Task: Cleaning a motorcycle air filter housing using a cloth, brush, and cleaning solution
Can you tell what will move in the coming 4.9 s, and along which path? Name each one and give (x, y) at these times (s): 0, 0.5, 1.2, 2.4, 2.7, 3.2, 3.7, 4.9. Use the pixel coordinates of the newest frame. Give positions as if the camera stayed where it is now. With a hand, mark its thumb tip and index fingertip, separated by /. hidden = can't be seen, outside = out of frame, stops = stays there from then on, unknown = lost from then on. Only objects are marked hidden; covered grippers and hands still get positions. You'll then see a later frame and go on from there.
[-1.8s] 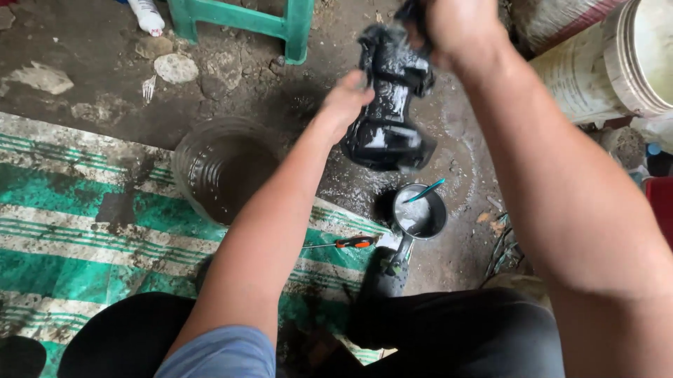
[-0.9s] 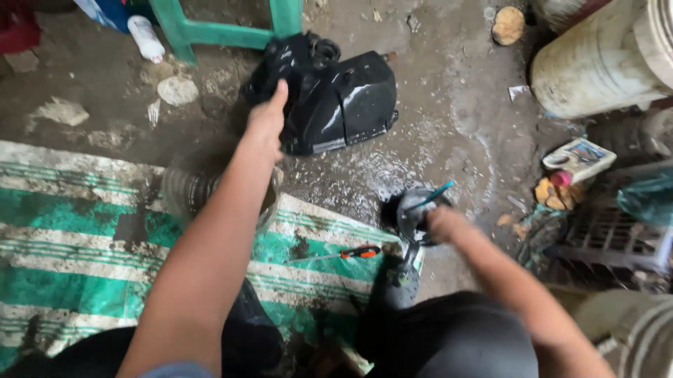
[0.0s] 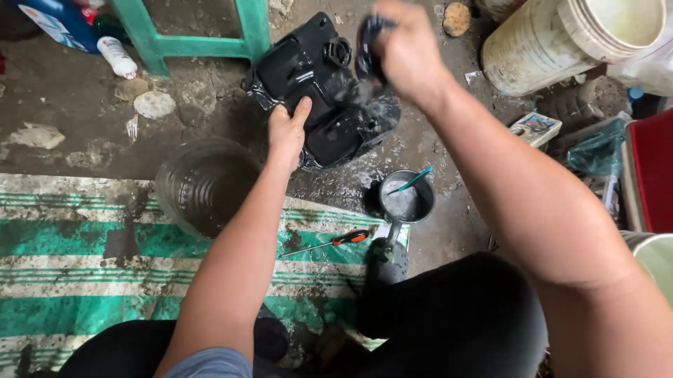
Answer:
black plastic air filter housing: (321, 94) (322, 81) (333, 104) (335, 115) (334, 116) (335, 124) (345, 145) (338, 96)
dark cleaning cloth: (369, 50) (451, 100) (417, 87) (369, 75) (394, 82) (447, 82) (384, 97) (345, 143)
left hand: (307, 98)/(304, 106) (302, 94)/(299, 105) (311, 93)/(285, 111) (313, 119)/(298, 122) (313, 128)/(289, 130) (319, 149)/(282, 147) (350, 149)/(327, 152) (309, 87)/(326, 102)
right hand: (381, 49)/(369, 48) (455, 111)/(466, 92) (421, 73)/(428, 67) (395, 69)/(375, 69) (397, 75)/(404, 69) (452, 68)/(454, 66) (385, 86)/(377, 83) (353, 146)/(336, 134)

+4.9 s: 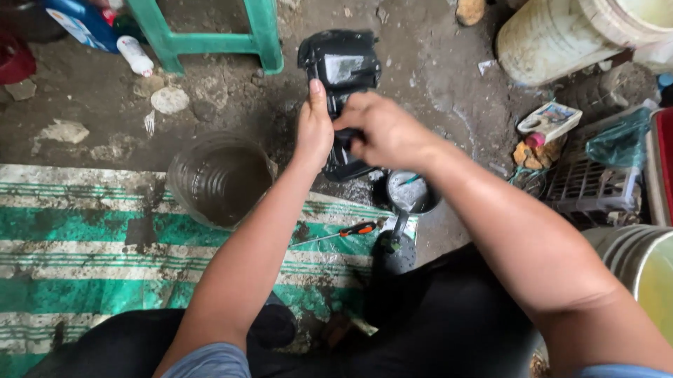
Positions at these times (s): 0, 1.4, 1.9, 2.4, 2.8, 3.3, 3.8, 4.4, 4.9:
black plastic air filter housing: (342, 92) (339, 92) (332, 84) (347, 89) (373, 68) (360, 83) (355, 109) (365, 128) (358, 122)
dark cleaning cloth: (347, 139) (457, 62) (414, 51) (412, 104) (377, 124) (378, 154) (366, 100) (400, 107) (384, 112)
left hand: (312, 84)/(331, 98) (293, 98)/(311, 101) (300, 100)/(308, 97) (296, 95)/(313, 102) (314, 119)/(294, 94) (316, 125)/(291, 69) (321, 131)/(325, 95) (321, 140)/(342, 116) (322, 128)/(353, 111)
right hand: (355, 142)/(338, 130) (473, 46)/(465, 38) (435, 45)/(426, 42) (411, 73)/(406, 78) (374, 75)/(387, 74) (352, 136)/(355, 125) (361, 113)/(357, 87) (398, 105)/(391, 98) (382, 111)/(377, 98)

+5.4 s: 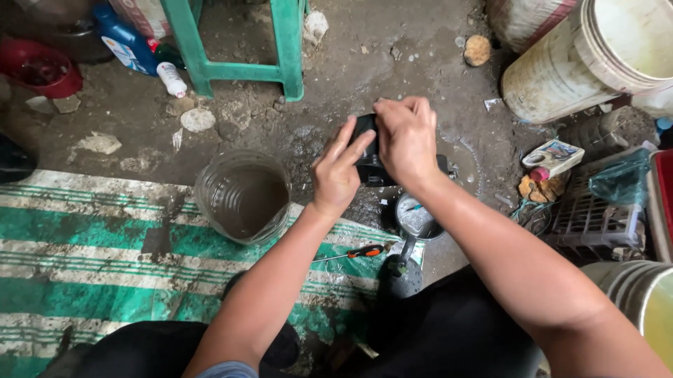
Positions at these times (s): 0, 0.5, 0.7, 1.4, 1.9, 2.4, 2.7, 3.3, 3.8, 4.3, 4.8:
black plastic air filter housing: (372, 152) (379, 137) (414, 159) (344, 118) (361, 113) (363, 147) (376, 153) (374, 140) (356, 111) (368, 116) (404, 121)
dark cleaning cloth: (379, 124) (405, 130) (357, 122) (394, 118) (456, 127) (444, 118) (461, 111) (487, 123) (467, 127) (442, 80) (430, 68)
left hand: (348, 147)/(375, 135) (333, 140)/(349, 109) (339, 141)/(350, 115) (293, 128)/(307, 97) (283, 101)/(292, 84) (302, 132)/(297, 89) (308, 105)/(313, 98) (297, 98)/(321, 99) (284, 90)/(302, 93) (307, 108)/(302, 89) (350, 169)/(337, 112)
right hand: (383, 118)/(375, 109) (402, 135)/(393, 119) (366, 141)/(352, 119) (401, 145)/(392, 132) (458, 124)/(450, 112) (437, 130)/(438, 114) (445, 119)/(454, 111) (511, 82)/(483, 95) (459, 100)/(453, 102) (463, 74)/(461, 63) (425, 76)/(426, 76)

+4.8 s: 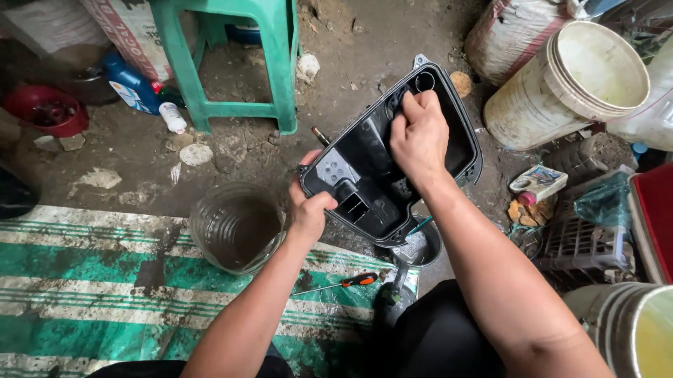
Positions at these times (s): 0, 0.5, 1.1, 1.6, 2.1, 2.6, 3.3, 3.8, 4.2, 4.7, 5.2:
black plastic air filter housing: (384, 155) (385, 154) (385, 161) (386, 166) (391, 156) (393, 168) (370, 152) (391, 145) (367, 150) (373, 148) (304, 55)
dark cleaning cloth: (405, 107) (378, 123) (403, 117) (387, 132) (354, 165) (398, 127) (411, 112) (319, 180) (423, 118) (393, 121) (429, 156)
left hand: (335, 201)/(321, 149) (335, 201)/(325, 150) (341, 206)/(328, 169) (341, 213)/(333, 165) (339, 209)/(332, 172) (350, 212)/(337, 174) (331, 204)/(314, 156) (336, 197)/(316, 155) (322, 203)/(305, 156) (334, 203)/(309, 157) (260, 116)/(236, 94)
right hand: (401, 115)/(402, 114) (381, 135)/(368, 130) (405, 126)/(411, 104) (393, 141)/(384, 133) (372, 172)/(359, 160) (400, 129)/(396, 113) (418, 127)/(406, 110) (333, 181)/(319, 178) (430, 128)/(424, 114) (378, 163)/(374, 131) (453, 150)/(430, 133)

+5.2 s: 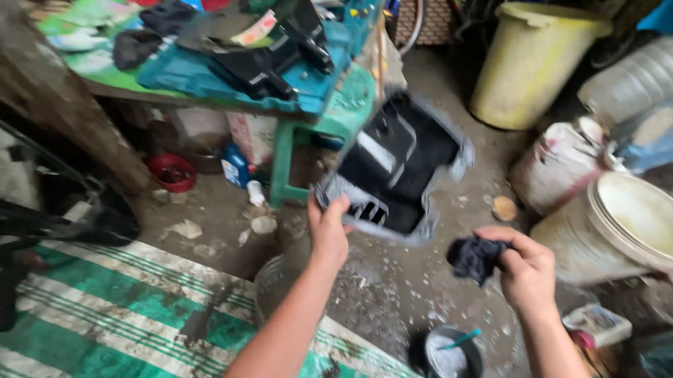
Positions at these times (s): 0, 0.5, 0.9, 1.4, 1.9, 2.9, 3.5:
black plastic air filter housing: (394, 168) outside outside outside outside outside hidden
dark cleaning cloth: (475, 258) (444, 281) (428, 280) (434, 290) (440, 298) (429, 271) (484, 313)
gray pleated air filter panel: (219, 29) (219, 29) (219, 29) (218, 46) (173, 4) (352, 147) (421, 264)
left hand: (343, 200)/(327, 182) outside (323, 44)/outside (185, 54)/(184, 67) outside (314, 198)/(306, 199) (370, 256)/(367, 254)
right hand: (497, 257)/(477, 239) (464, 271)/(443, 266) (446, 275)/(428, 269) unknown

